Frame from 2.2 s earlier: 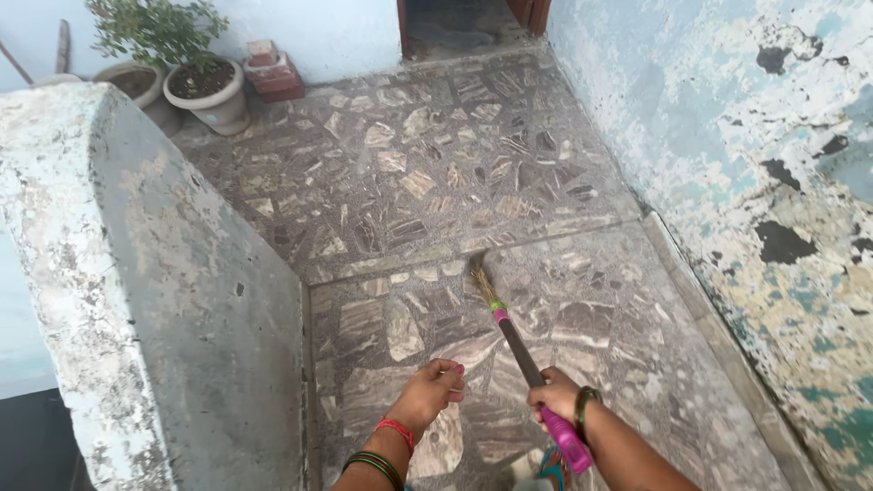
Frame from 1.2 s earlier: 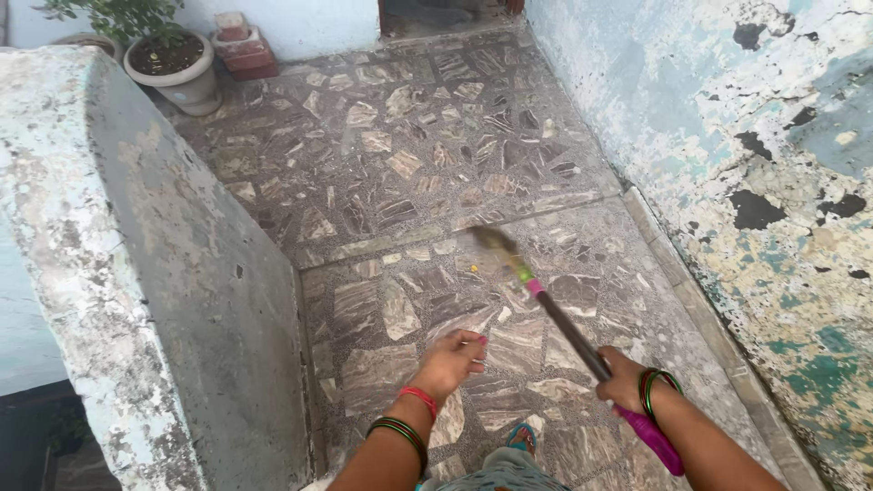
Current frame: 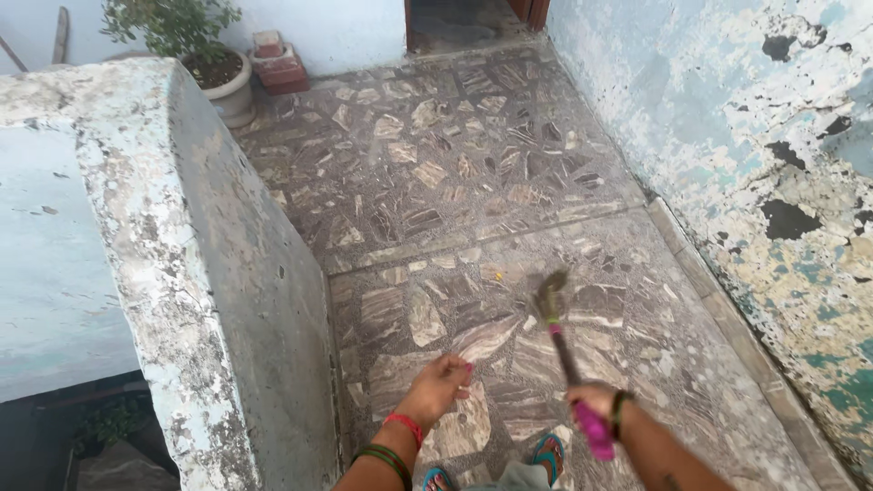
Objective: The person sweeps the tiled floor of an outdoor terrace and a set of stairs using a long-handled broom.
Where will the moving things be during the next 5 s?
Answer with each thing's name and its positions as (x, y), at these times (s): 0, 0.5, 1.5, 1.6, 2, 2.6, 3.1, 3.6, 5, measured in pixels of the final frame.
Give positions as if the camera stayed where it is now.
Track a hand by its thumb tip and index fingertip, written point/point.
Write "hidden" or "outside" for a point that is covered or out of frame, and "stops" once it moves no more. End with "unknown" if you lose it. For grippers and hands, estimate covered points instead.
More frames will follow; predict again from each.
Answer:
grass broom with pink handle: (562, 351) (533, 335) (511, 271) (516, 279) (589, 303) (573, 274) (571, 253) (482, 315) (584, 246)
left hand: (471, 366)/(470, 370) (466, 365)/(466, 367) (447, 351)/(448, 352) (447, 348)/(450, 346) (468, 331)/(465, 332) (506, 326)/(500, 328) (497, 324)/(489, 330) (491, 322)/(484, 327) (534, 304)/(525, 309)
right hand: (565, 399)/(569, 406) (543, 384)/(545, 382) (588, 319)/(582, 297) (594, 303)/(596, 289) (657, 276)/(655, 259) (642, 269)/(642, 259) (627, 266)/(632, 255) (544, 317)/(550, 306) (653, 278)/(657, 266)

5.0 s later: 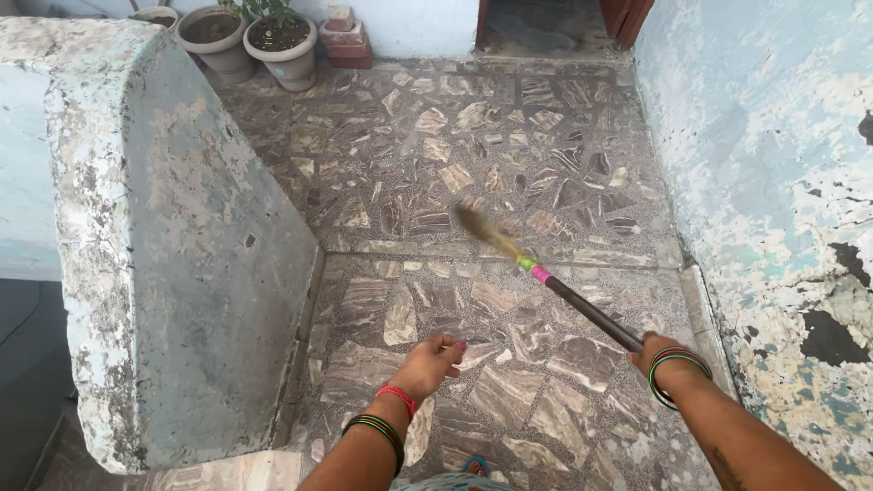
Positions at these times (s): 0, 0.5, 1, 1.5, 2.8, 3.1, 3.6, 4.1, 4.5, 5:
grass broom with pink handle: (570, 297) (515, 341) (396, 314) (428, 342) (435, 324) (421, 325) (532, 324) (457, 340) (424, 333) (532, 337)
left hand: (464, 347)/(461, 347) (394, 352)/(395, 353) (314, 349)/(324, 348) (344, 353)/(354, 349) (357, 349)/(362, 348) (356, 345)/(362, 345) (378, 356)/(382, 357) (371, 349)/(374, 351) (367, 345)/(371, 347) (394, 348)/(398, 349)
right hand: (632, 357)/(645, 345) (512, 390)/(519, 394) (385, 368)/(396, 367) (470, 405)/(480, 383) (444, 391)/(454, 382) (456, 402)/(467, 375) (589, 411)/(582, 375) (466, 406)/(477, 406) (467, 412)/(474, 379) (566, 443)/(575, 414)

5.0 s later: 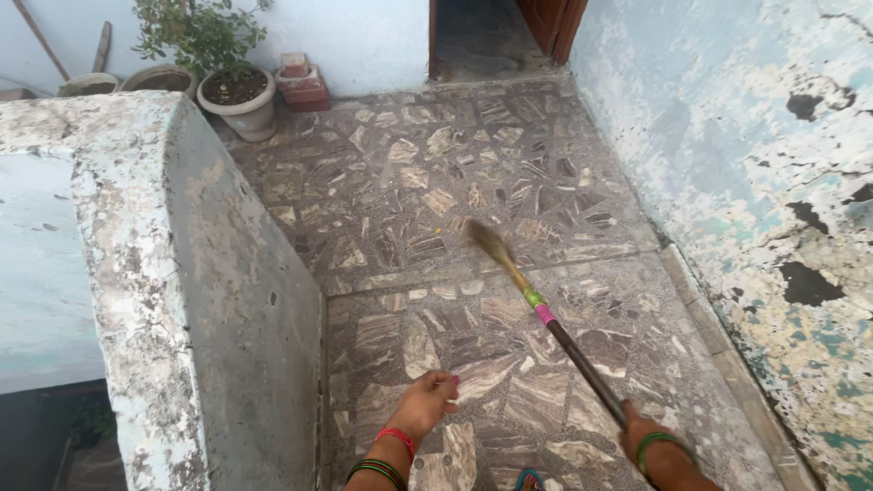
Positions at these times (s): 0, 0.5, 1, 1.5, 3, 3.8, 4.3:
grass broom with pink handle: (565, 341) (481, 360) (514, 371) (564, 333) (432, 343) (553, 344) (576, 337)
left hand: (455, 382)/(454, 382) (431, 382)/(431, 384) (437, 384)/(437, 385) (461, 383)/(461, 384) (392, 398)/(396, 397) (473, 392)/(468, 393) (513, 384)/(502, 384)
right hand: (628, 434)/(624, 404) (517, 437)/(521, 424) (593, 425)/(573, 392) (623, 424)/(622, 405) (472, 429)/(475, 408) (641, 407)/(628, 377) (663, 394)/(649, 369)

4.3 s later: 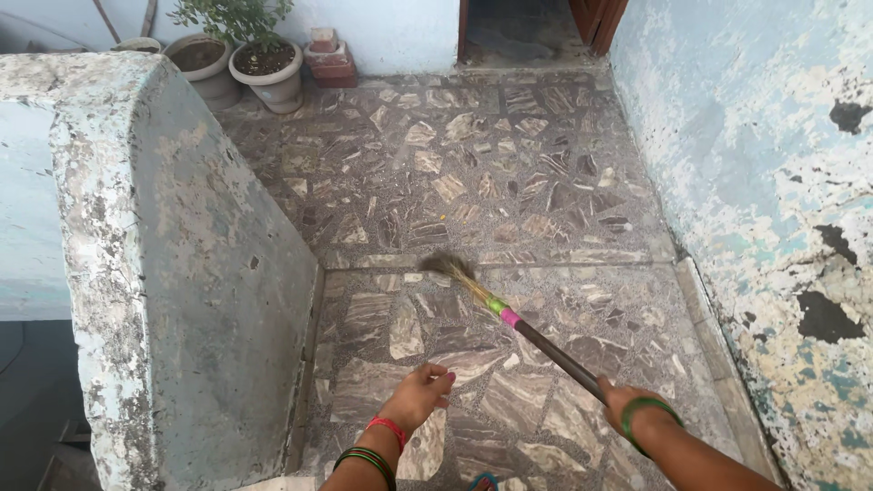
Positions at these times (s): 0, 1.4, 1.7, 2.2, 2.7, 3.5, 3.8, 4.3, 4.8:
grass broom with pink handle: (537, 340) (598, 309) (535, 302) (476, 274) (416, 260) (419, 265) (430, 240) (348, 273) (442, 273)
left hand: (451, 376)/(446, 375) (468, 356)/(464, 355) (403, 333)/(404, 336) (365, 304)/(370, 307) (353, 298)/(359, 304) (326, 318)/(332, 322) (351, 308)/(358, 311) (332, 317)/(336, 320) (342, 310)/(348, 315)
right hand: (614, 410)/(608, 383) (596, 354)/(599, 361) (535, 351)/(549, 343) (451, 312)/(462, 316) (410, 311)/(414, 312) (430, 312)/(441, 308) (421, 294)/(429, 293) (347, 318)/(352, 324) (421, 308)/(432, 314)

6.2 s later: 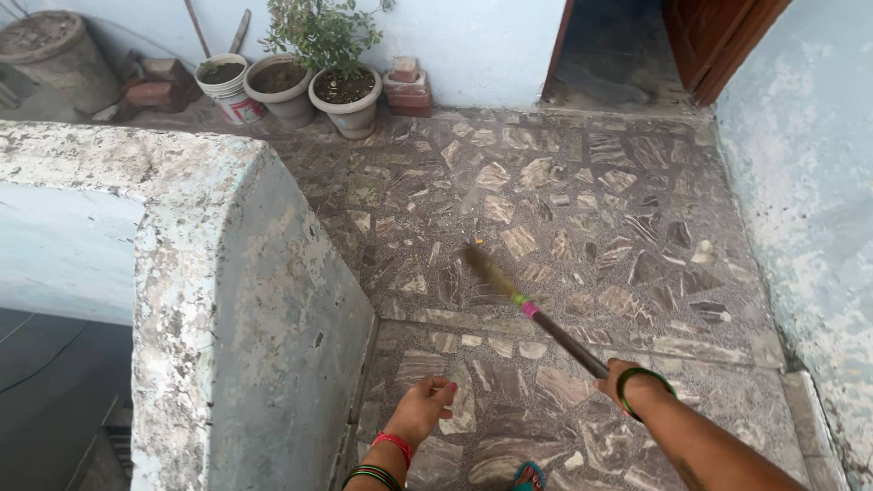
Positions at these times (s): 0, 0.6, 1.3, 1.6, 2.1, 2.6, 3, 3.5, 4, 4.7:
grass broom with pink handle: (554, 331) (517, 337) (508, 327) (551, 280) (546, 313) (541, 304) (533, 312) (554, 350) (571, 321) (634, 312)
left hand: (453, 387)/(449, 388) (492, 376)/(482, 376) (481, 382)/(473, 383) (474, 396)/(464, 396) (493, 372)/(479, 373) (491, 379)/(476, 380) (497, 371)/(483, 370) (515, 361)/(502, 362) (527, 356)/(513, 356) (488, 306)/(484, 309)
right hand: (595, 383)/(606, 379) (592, 371)/(596, 362) (578, 357)/(578, 344) (588, 326)/(597, 318) (642, 313)/(638, 300) (612, 324)/(616, 312) (612, 364)/(618, 354) (638, 392)/(641, 392) (642, 372)/(647, 370) (603, 317)/(606, 320)

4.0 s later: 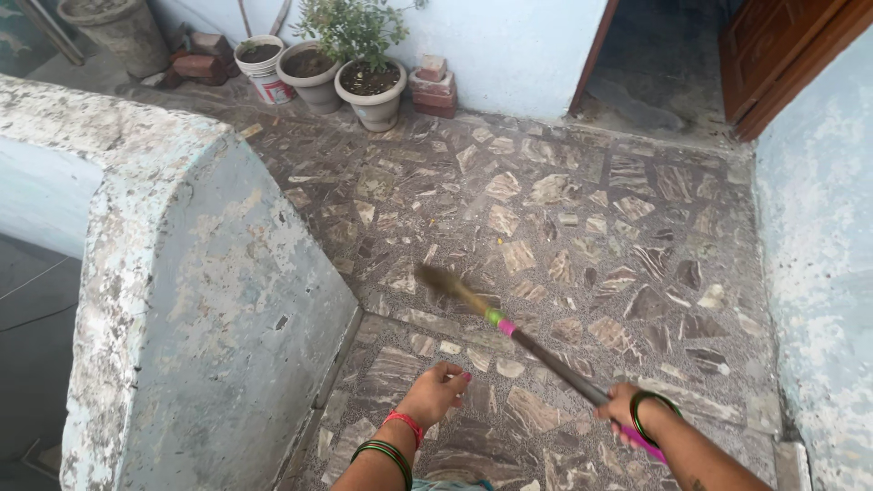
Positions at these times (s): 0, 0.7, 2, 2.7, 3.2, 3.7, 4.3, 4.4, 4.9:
grass broom with pink handle: (536, 349) (602, 353) (572, 319) (726, 387) (652, 326) (748, 364) (685, 226) (714, 228) (715, 223)
left hand: (468, 378)/(460, 374) (441, 320)/(441, 322) (500, 293)/(507, 294) (568, 304)/(563, 307) (627, 325)/(618, 329) (630, 292)/(622, 298) (653, 213)/(649, 223) (658, 204)/(651, 216) (691, 189)/(684, 198)
right hand: (596, 417)/(603, 416) (569, 352)/(572, 355) (563, 368)/(572, 364) (685, 388)/(689, 393) (658, 395)/(662, 386) (709, 383)/(706, 392) (697, 277)/(706, 281) (711, 277)/(723, 283) (715, 261)/(720, 266)

